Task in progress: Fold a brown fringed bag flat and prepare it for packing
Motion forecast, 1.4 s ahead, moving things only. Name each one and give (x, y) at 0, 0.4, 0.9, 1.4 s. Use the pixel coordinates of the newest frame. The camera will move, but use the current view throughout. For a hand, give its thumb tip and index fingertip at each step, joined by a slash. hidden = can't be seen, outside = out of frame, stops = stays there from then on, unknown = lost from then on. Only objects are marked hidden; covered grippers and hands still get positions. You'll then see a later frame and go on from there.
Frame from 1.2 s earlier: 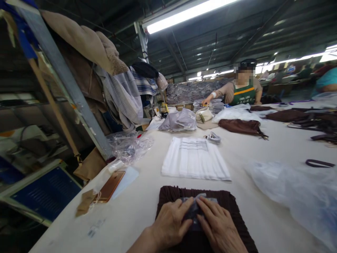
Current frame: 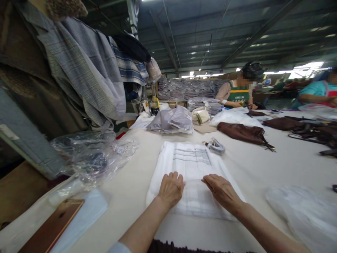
translucent plastic packing bag with printed text: (191, 167) (190, 179) (194, 189) (199, 194)
left hand: (181, 183)/(179, 180) (146, 189)/(151, 191) (139, 204)/(139, 207) (151, 223)/(145, 215)
right hand: (203, 180)/(205, 186) (229, 200)/(217, 200) (240, 208)/(246, 212) (251, 231)/(252, 245)

